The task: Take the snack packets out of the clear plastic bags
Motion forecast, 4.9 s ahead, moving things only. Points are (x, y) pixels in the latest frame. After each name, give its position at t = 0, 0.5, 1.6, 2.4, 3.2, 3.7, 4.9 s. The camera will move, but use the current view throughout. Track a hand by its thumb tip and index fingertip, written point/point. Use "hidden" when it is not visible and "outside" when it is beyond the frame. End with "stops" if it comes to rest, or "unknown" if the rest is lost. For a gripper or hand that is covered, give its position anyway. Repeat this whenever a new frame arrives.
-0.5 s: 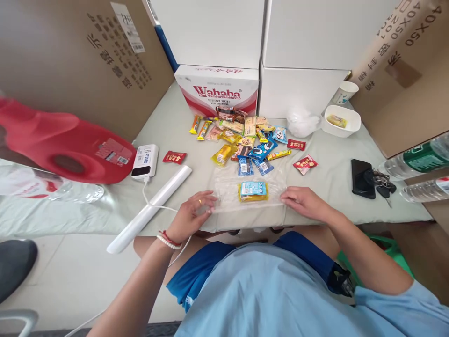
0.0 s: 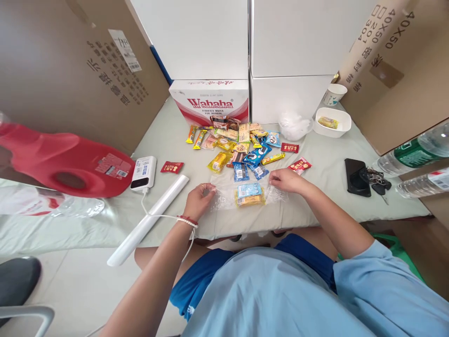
light blue snack packet: (249, 191) (249, 191) (249, 191) (244, 194) (246, 194) (244, 186) (247, 208)
yellow snack packet: (250, 199) (250, 199) (250, 199) (247, 203) (249, 201) (249, 201) (239, 209)
clear plastic bag: (246, 196) (243, 195) (239, 197) (246, 213) (254, 214) (252, 215) (248, 217)
left hand: (215, 190)/(215, 191) (216, 190)/(214, 193) (211, 191)/(211, 193) (235, 223)/(232, 210) (231, 235)/(226, 208) (231, 240)/(226, 210) (228, 229)/(227, 208)
right hand: (272, 182)/(271, 184) (249, 188)/(249, 185) (246, 187)/(248, 185) (250, 204)/(240, 190) (250, 196)/(248, 191) (246, 187)/(247, 187) (253, 215)/(239, 199)

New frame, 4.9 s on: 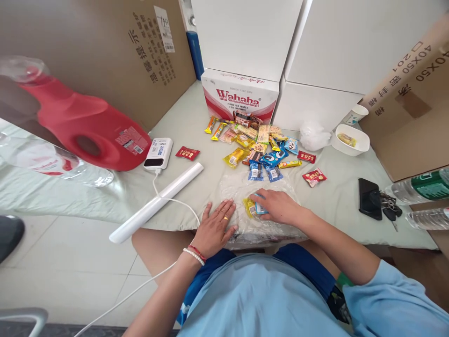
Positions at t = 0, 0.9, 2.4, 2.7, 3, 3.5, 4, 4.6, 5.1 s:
light blue snack packet: (260, 208) (258, 205) (264, 201) (268, 197) (264, 198) (263, 199) (269, 200) (264, 198) (258, 197)
yellow snack packet: (251, 208) (252, 206) (265, 206) (271, 204) (271, 207) (259, 208) (263, 207) (267, 206) (261, 205)
clear plastic bag: (258, 217) (260, 219) (258, 192) (257, 194) (257, 200) (253, 205) (273, 202) (272, 202) (260, 199)
left hand: (236, 226)/(238, 204) (236, 226)/(238, 205) (244, 209)/(251, 204) (264, 201)/(265, 199) (263, 203)/(264, 204) (227, 185)/(227, 188) (263, 198)/(265, 201) (266, 219)/(272, 203) (263, 216)/(268, 207)
right hand: (263, 216)/(251, 198) (264, 213)/(255, 198) (274, 176)/(271, 172) (261, 175)/(260, 171) (268, 196)/(263, 198) (271, 210)/(256, 211) (269, 218)/(258, 213) (287, 197)/(290, 200) (262, 192)/(261, 195)

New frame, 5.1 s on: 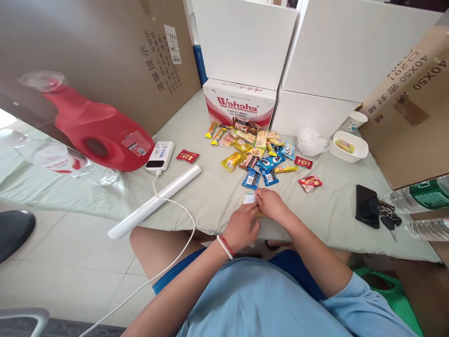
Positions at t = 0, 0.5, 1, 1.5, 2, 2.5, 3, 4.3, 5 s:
light blue snack packet: (250, 199) (268, 202) (303, 195) (343, 144) (344, 144) stops
yellow snack packet: (253, 208) (266, 208) (297, 196) (338, 146) (339, 146) (341, 147) stops
clear plastic bag: (252, 201) (267, 204) (299, 196) (341, 145) (342, 145) (343, 146) stops
clear plastic bag: hidden hidden hidden hidden (323, 135) (328, 118) (264, 202) (255, 218) (263, 216)
left hand: (256, 218)/(261, 210) (270, 219)/(274, 212) (269, 224)/(284, 218) (239, 203)/(241, 199) (238, 204)/(241, 199) (236, 204)/(240, 204) (256, 213)/(255, 214) (244, 202)/(242, 206) (247, 203)/(246, 210)
right hand: (256, 195)/(255, 198) (271, 204)/(268, 204) (316, 192)/(312, 185) (345, 146)/(344, 144) (331, 128)/(328, 128) (335, 121)/(332, 121) (269, 204)/(270, 205) (266, 211)/(266, 210) (300, 196)/(295, 188)

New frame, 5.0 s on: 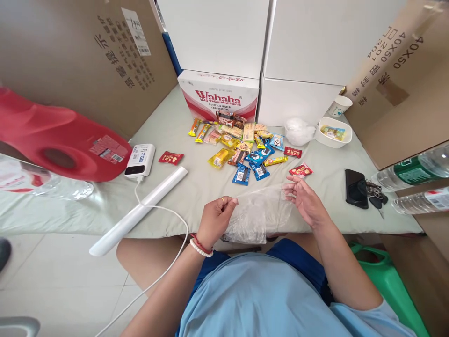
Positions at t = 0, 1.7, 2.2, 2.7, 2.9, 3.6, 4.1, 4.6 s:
clear plastic bag: (255, 212) (252, 200) (258, 203) (261, 205) (259, 209) (245, 214) (249, 205) (249, 205)
dark blue snack packet: (260, 171) (260, 171) (260, 171) (260, 172) (258, 172) (239, 170) (258, 174) (249, 199)
dark blue snack packet: (241, 175) (241, 175) (241, 175) (241, 175) (241, 175) (240, 179) (255, 177) (247, 202)
left hand: (238, 200)/(238, 208) (198, 177)/(195, 178) (237, 214)/(241, 200) (241, 207)/(244, 195) (240, 220)/(241, 203) (236, 232)/(237, 213) (238, 210)/(240, 197) (235, 211)/(236, 196)
right hand: (291, 187)/(286, 180) (282, 189)/(287, 193) (286, 202)/(289, 202) (264, 163)/(265, 164) (252, 167)/(261, 162) (234, 176)/(244, 168) (256, 184)/(254, 170) (255, 206)/(248, 194)

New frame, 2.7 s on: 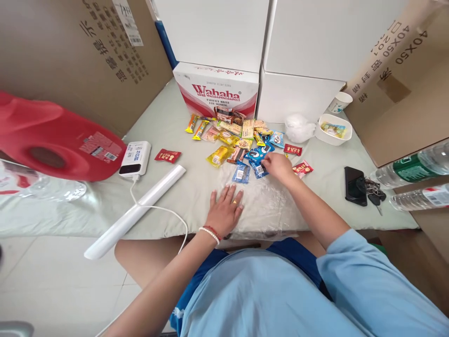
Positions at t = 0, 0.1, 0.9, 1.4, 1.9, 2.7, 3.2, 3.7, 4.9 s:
clear plastic bag: (261, 203) (259, 207) (245, 213) (249, 204) (249, 204) (248, 205) (248, 204) (248, 209) (253, 195)
dark blue snack packet: (260, 169) (257, 170) (237, 168) (257, 173) (248, 198) (247, 199) (251, 198) (253, 198) (259, 198)
dark blue snack packet: (241, 174) (241, 174) (238, 178) (254, 177) (246, 201) (245, 201) (250, 201) (252, 200) (259, 201)
left hand: (241, 206)/(243, 194) (240, 219)/(241, 202) (236, 231)/(237, 212) (238, 209)/(239, 195) (235, 210)/(235, 194) (235, 210)/(234, 193) (228, 209)/(228, 192) (216, 232)/(224, 229) (253, 198)/(255, 190)
right hand: (263, 161)/(265, 162) (252, 165)/(260, 160) (233, 174)/(244, 166) (257, 183)/(254, 169) (255, 204)/(248, 193) (254, 203)/(249, 193) (253, 205)/(254, 188) (281, 222)/(275, 223) (254, 178)/(253, 179)

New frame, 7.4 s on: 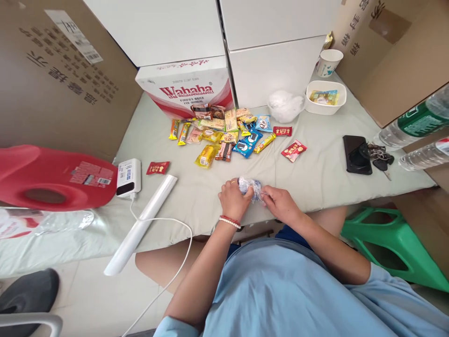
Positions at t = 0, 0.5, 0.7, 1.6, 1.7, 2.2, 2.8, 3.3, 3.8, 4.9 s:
clear plastic bag: (250, 189) (262, 179) (271, 174) (320, 90) (325, 87) stops
dark blue snack packet: (253, 189) (262, 179) (271, 174) (320, 90) (325, 88) stops
dark blue snack packet: (253, 191) (261, 181) (271, 176) (319, 92) (324, 90) stops
clear plastic bag: hidden hidden hidden hidden hidden (284, 98) (298, 119) (261, 188) (247, 188) (252, 195)
left hand: (250, 187)/(240, 180) (275, 211)/(278, 197) (245, 204)/(249, 197) (224, 196)/(223, 192) (224, 196)/(223, 192) (223, 197)/(222, 193) (218, 199)/(219, 197) (243, 195)/(243, 200) (230, 200)/(233, 202) (224, 191)/(223, 192)
right hand: (262, 195)/(259, 198) (265, 186)/(262, 184) (276, 179)/(273, 171) (330, 74)/(327, 80) (335, 80)/(333, 86) (289, 91)/(285, 91) (296, 128)/(300, 124) (272, 187)/(274, 185) (277, 173)/(277, 174) (277, 184)/(280, 184)

